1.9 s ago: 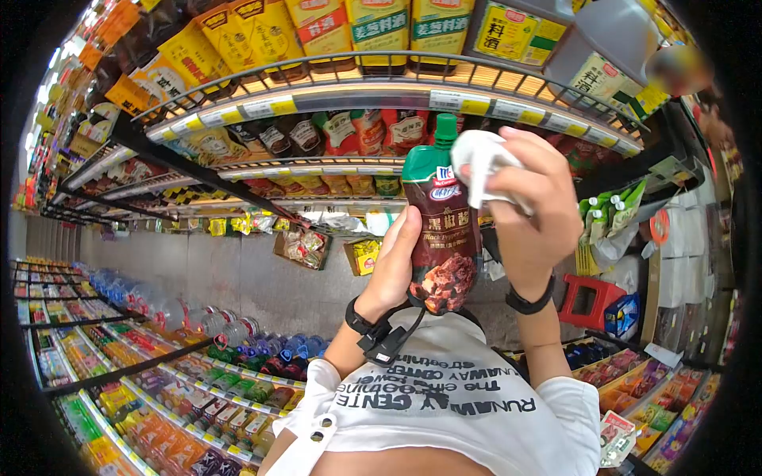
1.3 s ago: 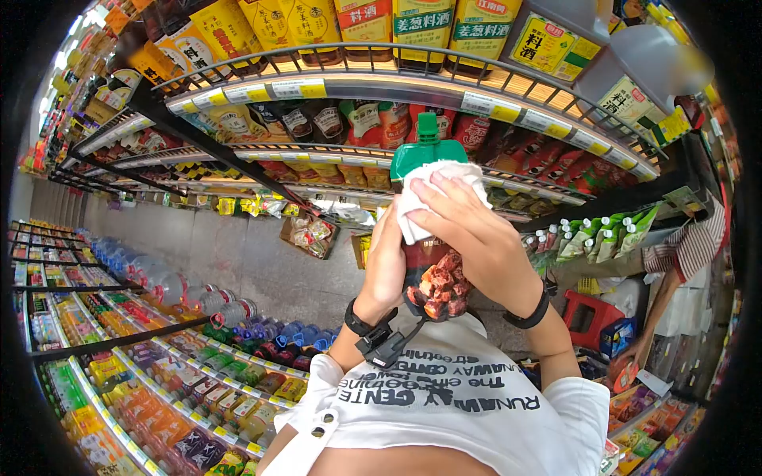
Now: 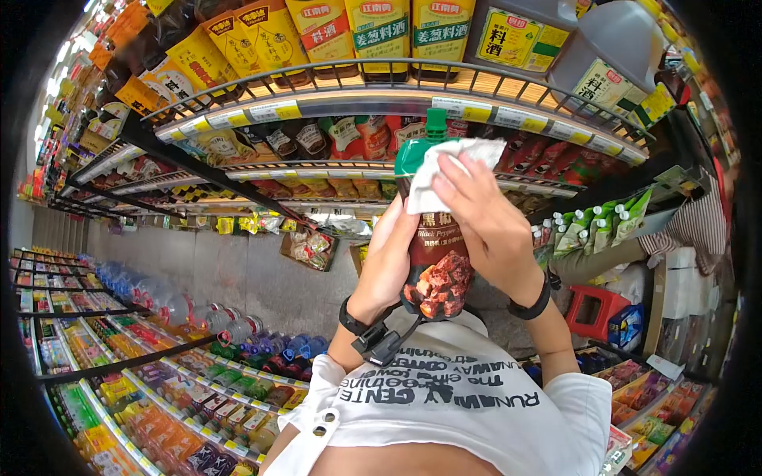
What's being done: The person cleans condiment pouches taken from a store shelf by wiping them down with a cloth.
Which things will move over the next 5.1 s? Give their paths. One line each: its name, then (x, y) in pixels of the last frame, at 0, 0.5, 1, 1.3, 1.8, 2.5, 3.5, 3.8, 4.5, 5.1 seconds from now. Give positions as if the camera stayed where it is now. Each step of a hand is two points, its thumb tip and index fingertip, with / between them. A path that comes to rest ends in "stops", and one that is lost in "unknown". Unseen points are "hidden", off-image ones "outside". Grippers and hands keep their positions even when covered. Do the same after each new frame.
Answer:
black pepper sauce pouch with green cap: (436, 221) (428, 216) (445, 208) (430, 194) (443, 200) (463, 175) (435, 209) (442, 207) (423, 208) (442, 218)
white cloth: (450, 169) (461, 281) (482, 176) (438, 219) (522, 256) (501, 236) (441, 226) (451, 294) (466, 221) (530, 159)
left hand: (410, 197)/(431, 174) (401, 183)/(433, 175) (413, 172)/(443, 165) (394, 170)/(424, 163) (410, 171)/(429, 150) (441, 194)/(427, 144) (386, 190)/(459, 186) (400, 184)/(477, 180) (378, 188)/(445, 170) (384, 195)/(454, 168)
right hand: (458, 212)/(439, 184) (470, 306)/(454, 296) (477, 185)/(477, 141) (453, 253)/(432, 230) (547, 237)/(531, 227) (463, 217)/(485, 205) (444, 265)/(423, 239) (457, 316)/(440, 297) (468, 258)/(448, 235) (555, 185)/(539, 154)

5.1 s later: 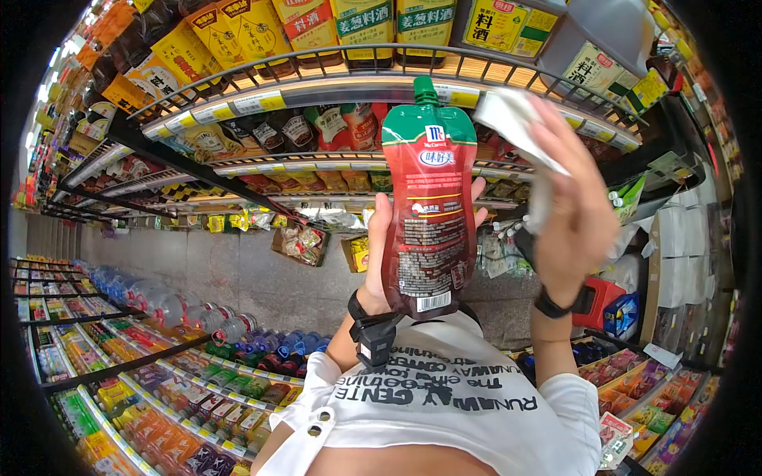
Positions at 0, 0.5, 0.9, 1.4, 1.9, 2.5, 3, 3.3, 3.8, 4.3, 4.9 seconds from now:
black pepper sauce pouch with green cap: (430, 202) (416, 202) (440, 204) (421, 204) (405, 195) (412, 192) (428, 186) (452, 178) (436, 193) (431, 231) (428, 231)
white cloth: (519, 137) (443, 233) (458, 297) (455, 171) (449, 273) (423, 172) (518, 238) (510, 238) (499, 238) (491, 238) (440, 198)
left hand: (368, 180)/(441, 152) (387, 190)/(443, 172) (400, 191)/(458, 169) (383, 210)/(424, 196) (362, 176)/(422, 148) (378, 193)/(423, 181) (394, 168)/(446, 148) (426, 184)/(425, 140) (446, 217)/(438, 179) (444, 215)/(443, 194) (438, 219)/(440, 191)
right hand: (547, 164)/(529, 132) (426, 294)/(411, 265) (476, 340)/(463, 320) (455, 212)/(436, 176) (463, 308)/(446, 289) (437, 216)/(410, 182) (560, 234)/(528, 210) (417, 265)/(467, 169) (452, 227)/(452, 195) (485, 242)/(484, 216) (470, 219)/(454, 185)

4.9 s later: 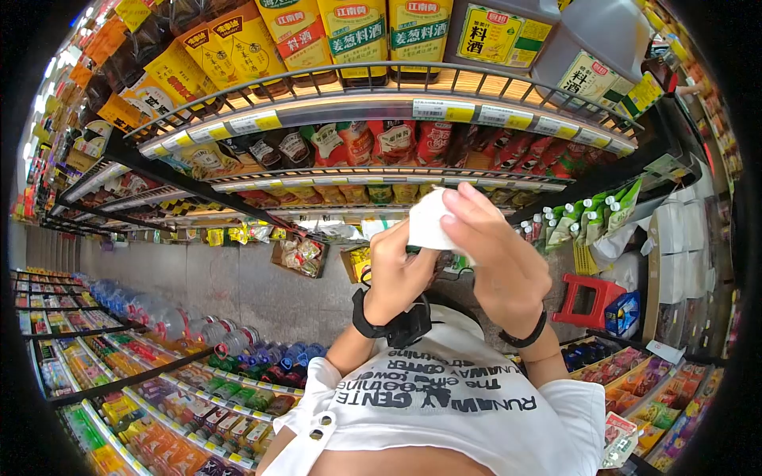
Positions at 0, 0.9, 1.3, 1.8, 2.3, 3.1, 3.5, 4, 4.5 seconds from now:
black pepper sauce pouch with green cap: (426, 252) (421, 252) (423, 252) (413, 253) (445, 220) (436, 253) (433, 251) (425, 259) (412, 240)
white cloth: (438, 223) (448, 240) (441, 247) (505, 202) (480, 242) (487, 277) (536, 226) (463, 248) (536, 213)
left hand: (436, 237)/(438, 210) (434, 237)/(416, 208) (413, 244)/(406, 214) (422, 220)/(381, 214) (382, 205)/(390, 183) (453, 258)/(439, 219) (444, 255)/(431, 219) (442, 255)/(445, 221) (444, 319)/(462, 318)
right hand: (467, 241)/(451, 211) (462, 264)/(439, 227) (445, 226)/(456, 220) (526, 166)/(505, 160) (452, 231)/(444, 222) (493, 238)/(488, 224) (524, 230)/(540, 207) (465, 272)/(445, 251) (541, 222)/(527, 198)

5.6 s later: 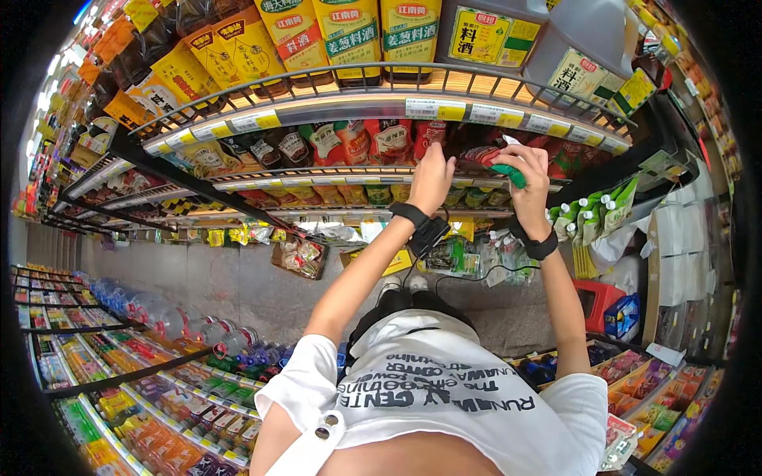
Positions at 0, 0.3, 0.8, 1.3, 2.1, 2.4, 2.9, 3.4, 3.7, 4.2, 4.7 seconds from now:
black pepper sauce pouch with green cap: (488, 161) (491, 165) (485, 147) (470, 142) stops
black pepper sauce pouch with green cap: hidden hidden (441, 147) (418, 191) (442, 217) (417, 212) (436, 223) (424, 218) stops
white cloth: (512, 145) (508, 141) (502, 136) (512, 154) (492, 208) (480, 238) (426, 136) (409, 191) (415, 218) (436, 269) (448, 290)
left hand: (454, 156)/(439, 143) (467, 140)/(451, 137) (431, 141)/(430, 136) (402, 172)/(404, 168) (410, 245)/(420, 203) (389, 205)/(436, 190) (398, 207)/(444, 198) (390, 208)/(429, 198) (380, 214)/(421, 201) (389, 210)/(432, 186) (400, 203)/(445, 186)
right hand: (509, 170)/(498, 157) (508, 171)/(490, 157) (503, 138)/(509, 138) (509, 155)/(519, 133) (459, 224)/(440, 228) (469, 222)/(476, 215) (453, 171)/(425, 124) (422, 218)/(389, 190) (424, 257)/(400, 236) (434, 305)/(416, 289) (450, 325)/(432, 314)

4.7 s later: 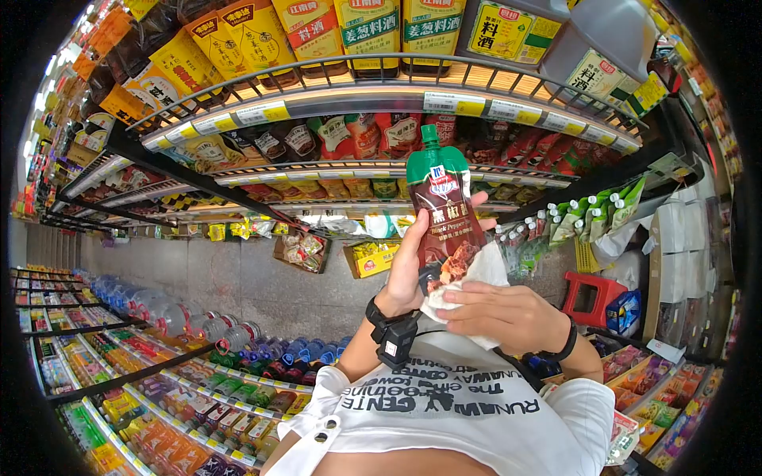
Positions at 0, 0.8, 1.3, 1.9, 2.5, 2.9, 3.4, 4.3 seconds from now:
black pepper sauce pouch with green cap: (446, 217) (432, 225) (426, 216) (431, 216) (425, 213) (415, 211) (434, 218) (412, 212)
white cloth: (470, 292) (424, 169) (513, 151) (504, 194) (526, 163) (504, 187) (507, 181) (512, 167)
left hand: (423, 202)/(466, 185) (402, 217)/(439, 200) (402, 207)/(435, 172) (397, 204)/(447, 189) (404, 198)/(452, 191) (391, 194)/(436, 176) (411, 202)/(456, 184) (385, 197)/(437, 186)
right hand: (472, 327)/(455, 316) (449, 188)/(435, 153) (545, 136)/(542, 121) (500, 216)/(507, 148) (544, 147)/(554, 126) (510, 160)/(520, 140) (520, 157)/(520, 142) (525, 165)/(541, 168)

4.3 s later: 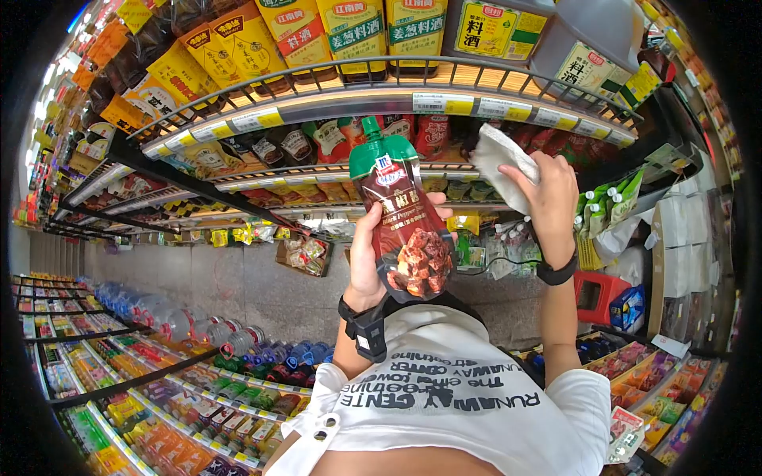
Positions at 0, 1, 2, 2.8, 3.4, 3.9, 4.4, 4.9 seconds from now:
black pepper sauce pouch with green cap: (401, 212) (426, 230) (413, 216) (436, 227) (421, 212) (445, 229) (444, 234) (417, 215)
white cloth: (502, 164) (496, 189) (503, 197) (428, 154) (440, 254) (555, 205) (448, 191) (460, 285)
left hand: (373, 197)/(426, 185) (400, 215)/(452, 198) (389, 202)/(431, 182) (398, 209)/(432, 193) (369, 195)/(440, 180) (406, 202)/(455, 181) (413, 212)/(429, 191) (380, 190)/(431, 176)
right hand: (515, 161)/(532, 164) (517, 184)/(527, 153) (520, 167)/(529, 188) (429, 218)/(415, 171) (436, 317)/(426, 295) (605, 218)/(576, 186) (466, 244)/(452, 209) (474, 307)/(459, 292)

